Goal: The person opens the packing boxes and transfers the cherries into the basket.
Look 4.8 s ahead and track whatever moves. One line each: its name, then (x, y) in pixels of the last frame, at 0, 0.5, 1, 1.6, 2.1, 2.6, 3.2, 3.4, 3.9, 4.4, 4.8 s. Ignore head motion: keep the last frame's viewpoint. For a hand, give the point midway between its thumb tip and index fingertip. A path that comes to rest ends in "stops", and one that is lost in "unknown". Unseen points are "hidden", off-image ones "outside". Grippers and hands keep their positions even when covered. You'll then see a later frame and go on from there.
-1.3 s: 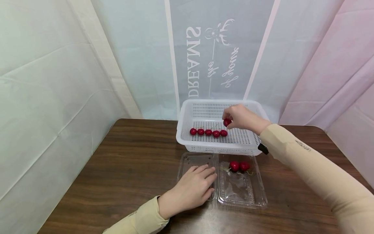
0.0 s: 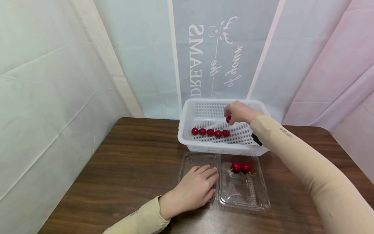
red cherry: (229, 119) (228, 121) (231, 124) (233, 130) (233, 132) (232, 132) (233, 133) stops
right hand: (233, 121) (232, 123) (235, 127) (237, 132) (237, 134) (236, 134) (235, 133) (234, 131) (234, 124) (234, 125) (236, 129)

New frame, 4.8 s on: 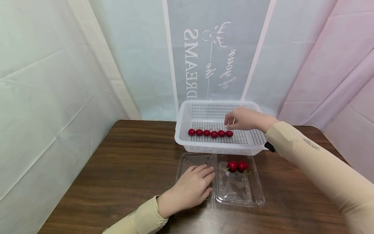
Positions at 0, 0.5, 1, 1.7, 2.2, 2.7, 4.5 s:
right hand: (231, 129) (235, 132) (239, 136) (240, 146) (239, 154) (239, 161) (234, 170)

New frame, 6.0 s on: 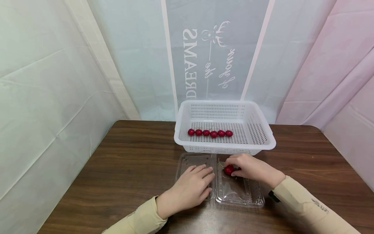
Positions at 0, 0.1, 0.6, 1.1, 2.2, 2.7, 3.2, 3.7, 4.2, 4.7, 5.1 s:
red cherry: (229, 170) (229, 170) (231, 169) (233, 169) (241, 161) (243, 152) (244, 142) (242, 134) (238, 126) (234, 124) (230, 123)
right hand: (231, 173) (231, 174) (233, 174) (235, 174) (245, 166) (247, 156) (248, 147) (245, 137) (242, 131) (238, 128) (234, 126)

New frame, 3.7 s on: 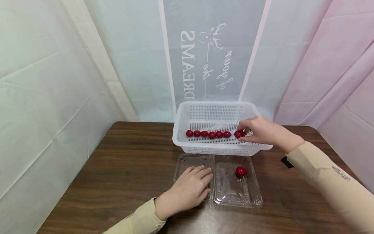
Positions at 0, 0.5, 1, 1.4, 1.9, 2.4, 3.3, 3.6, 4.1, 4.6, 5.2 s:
red cherry: (240, 135) (236, 127) (231, 125) (227, 123) (225, 123) (226, 123) (230, 127) (232, 129) (234, 132) stops
right hand: (243, 138) (240, 131) (236, 129) (232, 127) (230, 125) (231, 125) (236, 129) (238, 131) (239, 133) stops

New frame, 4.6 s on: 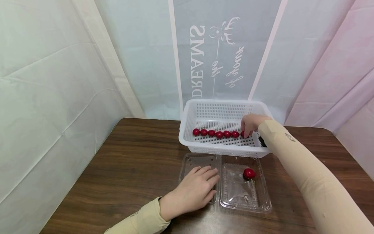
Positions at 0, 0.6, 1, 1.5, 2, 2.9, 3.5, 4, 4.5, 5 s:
right hand: (248, 135) (247, 136) (247, 135) (247, 129) (248, 125) (251, 128) (253, 139) (253, 148) (253, 156) (251, 167)

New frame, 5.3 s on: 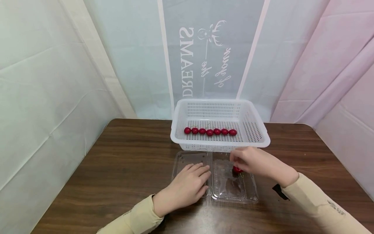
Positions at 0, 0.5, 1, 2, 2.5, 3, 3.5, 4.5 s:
red cherry: (238, 169) (238, 168) (238, 169) (232, 169) (231, 168) (229, 169) stops
right hand: (238, 165) (241, 171) (241, 172) (233, 174) (231, 171) (230, 173) stops

